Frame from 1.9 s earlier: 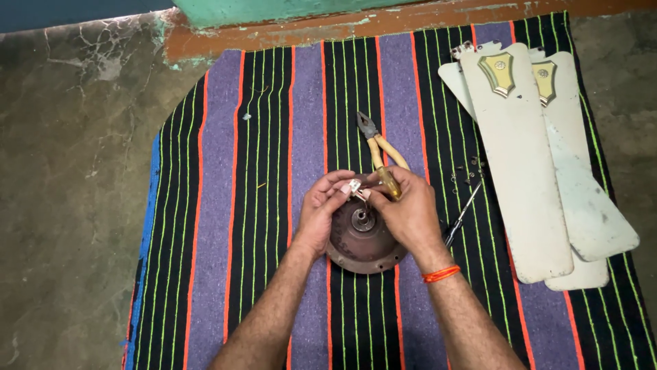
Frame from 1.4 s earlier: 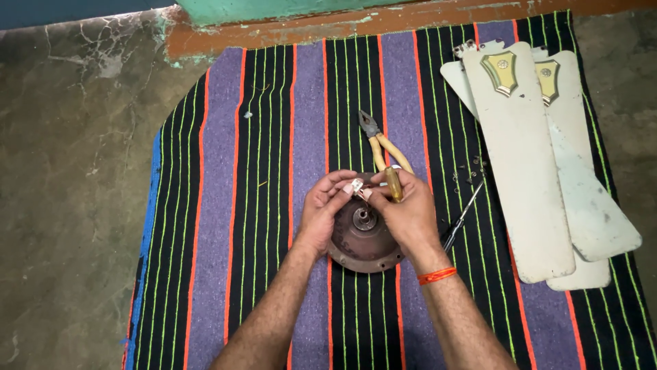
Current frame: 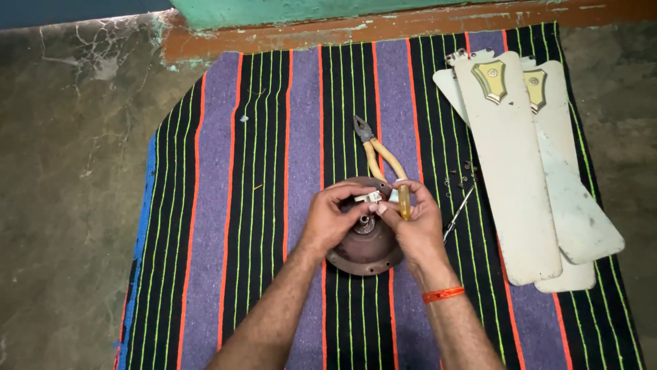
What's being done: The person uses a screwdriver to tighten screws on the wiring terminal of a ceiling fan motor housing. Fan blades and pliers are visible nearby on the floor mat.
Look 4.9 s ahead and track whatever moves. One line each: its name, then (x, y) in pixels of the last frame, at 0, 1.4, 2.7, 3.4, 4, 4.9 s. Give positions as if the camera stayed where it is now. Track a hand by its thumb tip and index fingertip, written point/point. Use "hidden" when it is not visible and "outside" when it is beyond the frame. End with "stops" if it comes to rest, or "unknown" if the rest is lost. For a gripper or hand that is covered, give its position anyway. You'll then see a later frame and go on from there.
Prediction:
yellow-handled tester screwdriver: (404, 200) (408, 204) (430, 194) (421, 194) (417, 194) (401, 193)
white cylindrical capacitor: (395, 195) (397, 194) (401, 188) (402, 187) (404, 186) (402, 181)
right hand: (377, 207)/(390, 184) (378, 210)/(399, 181) (425, 195)/(437, 173) (406, 192)/(433, 172) (401, 194)/(425, 174) (389, 195)/(403, 174)

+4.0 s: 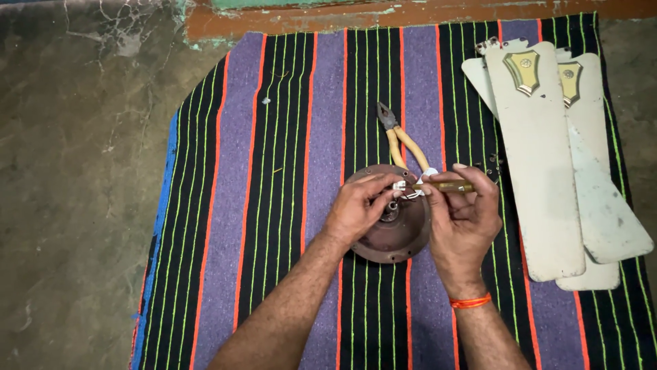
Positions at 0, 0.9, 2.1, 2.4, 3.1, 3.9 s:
yellow-handled tester screwdriver: (445, 186) (429, 184) (430, 184) (425, 188) stops
right hand: (427, 185)/(455, 165) (415, 185)/(432, 164) (415, 182)/(436, 159) (413, 185)/(424, 169) (415, 194)/(422, 171) (407, 187)/(422, 177)

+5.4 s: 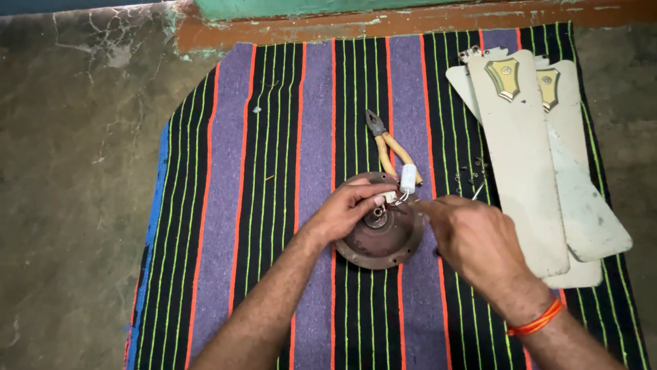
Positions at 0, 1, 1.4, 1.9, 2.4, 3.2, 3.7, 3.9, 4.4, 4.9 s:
yellow-handled tester screwdriver: (424, 205) (427, 205) (423, 205) (419, 206) (421, 209) (436, 231) (433, 242) (443, 228) (425, 198) (417, 202)
white wiring terminal block: (389, 196) (389, 196) (389, 197) (387, 200) (387, 201) (387, 199) (389, 195) (386, 195) (379, 190) (376, 184)
left hand: (383, 200)/(396, 189) (382, 199)/(396, 188) (386, 202)/(397, 190) (385, 202)/(397, 193) (383, 202)/(395, 192) (385, 200)/(398, 186) (384, 195)/(395, 186) (388, 197)/(395, 186) (382, 196)/(390, 181) (375, 184)/(384, 177)
right hand: (439, 212)/(418, 204) (431, 215)/(424, 199) (425, 213)/(424, 202) (424, 212)/(418, 204) (424, 211)/(426, 209) (441, 246)/(436, 229) (427, 250)/(434, 234) (434, 228)/(439, 213) (414, 190)/(412, 181) (402, 188)/(404, 179)

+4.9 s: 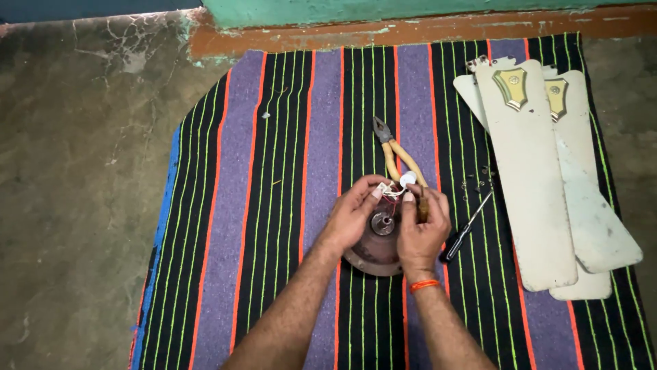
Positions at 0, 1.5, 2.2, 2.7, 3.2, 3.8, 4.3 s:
yellow-handled tester screwdriver: (422, 208) (421, 213) (426, 216) (424, 215) (434, 206) (450, 209) (454, 211)
white wiring terminal block: (382, 190) (393, 189) (409, 190) (415, 197) (407, 195) (413, 207) (420, 208)
white cylindrical capacitor: (408, 180) (418, 184) (428, 194) hidden hidden hidden hidden
left hand: (381, 190)/(389, 183) (390, 193)/(389, 177) (402, 187)/(400, 183) (417, 214)/(408, 183) (403, 219)/(401, 183) (419, 224)/(412, 198) (415, 221)/(413, 205)
right hand: (408, 194)/(409, 185) (405, 196)/(408, 189) (417, 203)/(432, 194) (416, 204)/(425, 191) (411, 204)/(412, 185) (424, 202)/(421, 196) (428, 212)/(424, 205)

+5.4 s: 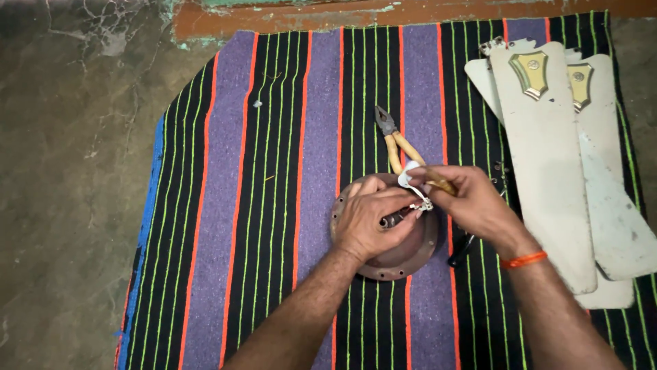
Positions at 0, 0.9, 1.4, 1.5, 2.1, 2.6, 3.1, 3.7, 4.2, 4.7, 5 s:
yellow-handled tester screwdriver: (440, 183) (455, 237) (462, 231) (465, 228) (480, 223) (475, 221) (475, 221) (473, 216) (476, 218) (475, 219) (471, 220)
white wiring terminal block: (424, 207) (412, 208) stops
white cylindrical capacitor: (410, 175) (434, 194) (433, 193) (435, 193) (439, 198) stops
right hand: (427, 190)/(410, 173) (455, 243)/(454, 227) (459, 238)/(470, 221) (465, 233)/(476, 217) (496, 222)/(514, 212) (493, 219)/(506, 209) (490, 217)/(502, 209) (487, 215)/(510, 201) (480, 219)/(511, 204) (478, 219)/(510, 205) (474, 219)/(514, 206)

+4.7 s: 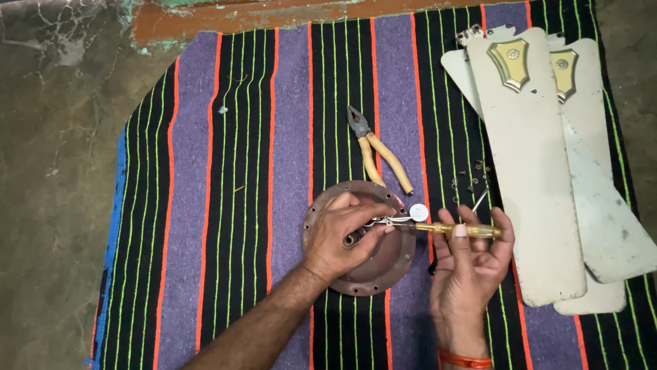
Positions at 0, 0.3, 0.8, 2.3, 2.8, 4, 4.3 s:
right hand: (457, 230)/(492, 213) (453, 231)/(496, 214) (450, 230)/(493, 211) (449, 230)/(477, 215) (445, 224)/(482, 209) stops

